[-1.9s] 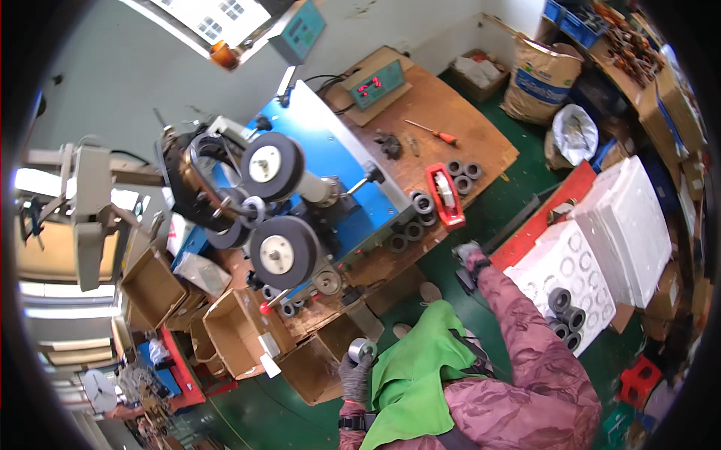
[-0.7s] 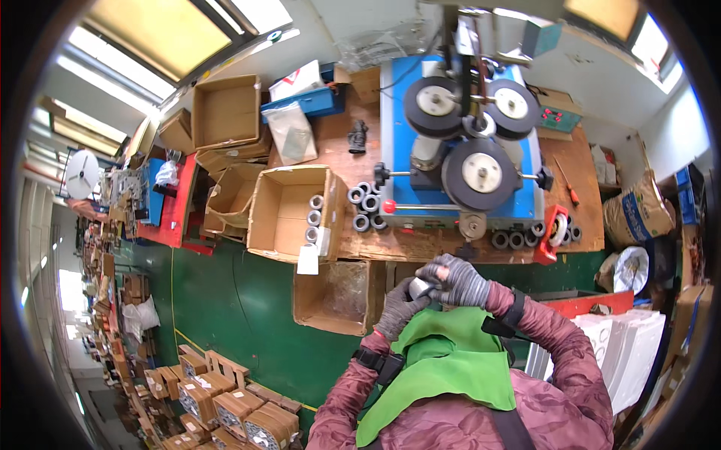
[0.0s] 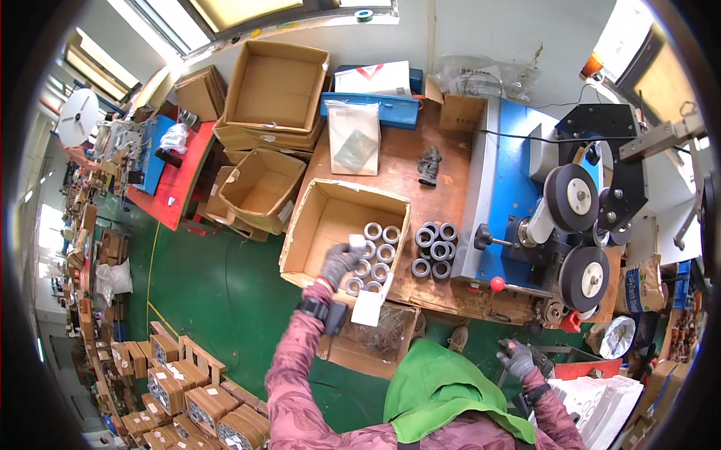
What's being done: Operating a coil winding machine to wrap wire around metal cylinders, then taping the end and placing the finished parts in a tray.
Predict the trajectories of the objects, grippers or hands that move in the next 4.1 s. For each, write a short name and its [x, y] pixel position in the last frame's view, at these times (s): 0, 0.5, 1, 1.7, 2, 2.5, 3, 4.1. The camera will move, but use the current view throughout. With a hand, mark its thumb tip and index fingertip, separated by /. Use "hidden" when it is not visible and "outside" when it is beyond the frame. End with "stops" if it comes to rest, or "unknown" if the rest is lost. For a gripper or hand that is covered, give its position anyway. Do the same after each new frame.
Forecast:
tape-wrapped metal ring: [357, 243] [344, 231] [345, 233] [369, 235] [363, 241] stops
left hand: [363, 257]/[359, 251] [353, 233]/[350, 233] [382, 237]/[378, 228] [370, 237]/[363, 230] [360, 241]/[359, 235] [302, 430]/[302, 430] outside outside
right hand: [498, 357]/[500, 343] [511, 383]/[514, 380] [505, 386]/[507, 384] [504, 379]/[505, 377] [507, 370]/[508, 367] [470, 320]/[470, 315] [500, 325]/[499, 322] [469, 333]/[470, 335]

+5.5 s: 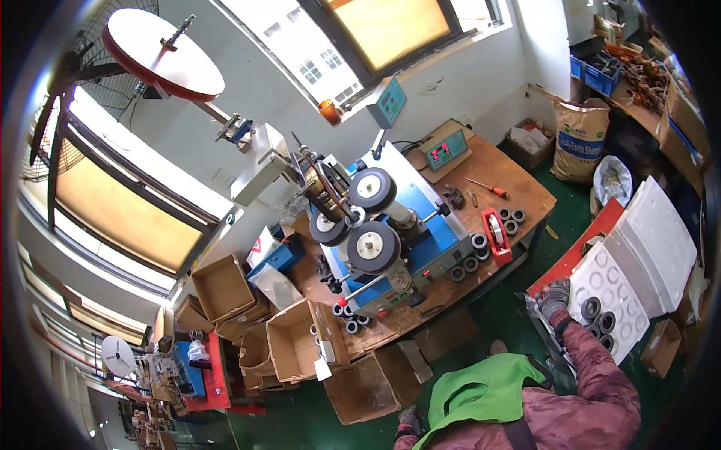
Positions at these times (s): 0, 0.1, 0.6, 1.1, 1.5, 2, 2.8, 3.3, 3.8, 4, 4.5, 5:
left hand: [419, 406]/[418, 407] [425, 417]/[421, 412] [396, 381]/[398, 381] [395, 392]/[394, 390] [399, 393]/[400, 394] [403, 399]/[401, 400] [406, 402]/[405, 398] unknown

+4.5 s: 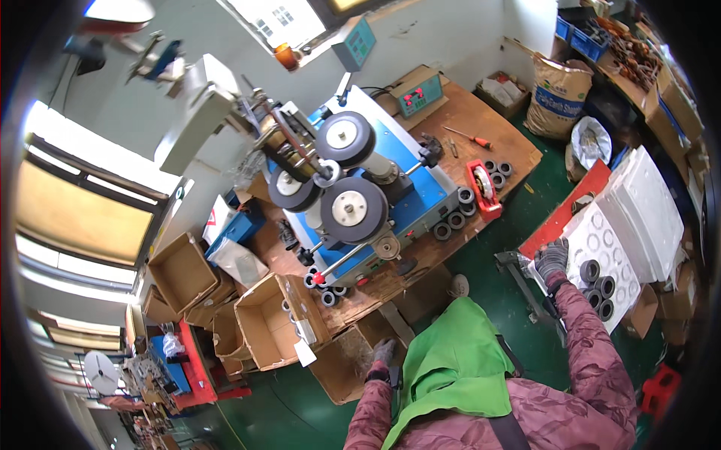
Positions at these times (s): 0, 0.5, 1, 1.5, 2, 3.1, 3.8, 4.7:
left hand: [394, 341]/[392, 338] [418, 282]/[414, 277] [431, 265]/[430, 258] [416, 313]/[413, 307] [392, 332]/[393, 329] [373, 293]/[378, 289] [346, 260]/[360, 262] [340, 217]/[352, 219]

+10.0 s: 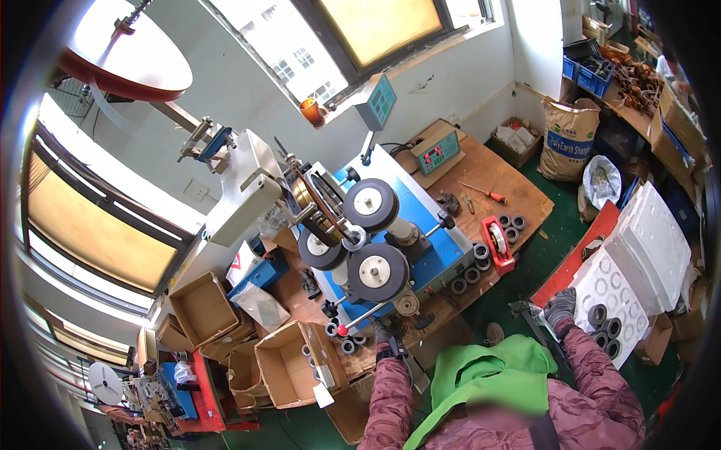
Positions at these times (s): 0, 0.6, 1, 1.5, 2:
left hand: [365, 321]/[390, 316] [366, 322]/[390, 315] [371, 330]/[391, 323] [369, 338]/[386, 330] [370, 324]/[359, 314]
right hand: [549, 304]/[554, 302] [549, 304]/[554, 303] [552, 305]/[556, 303] [531, 294]/[536, 290] [380, 232]/[385, 236]

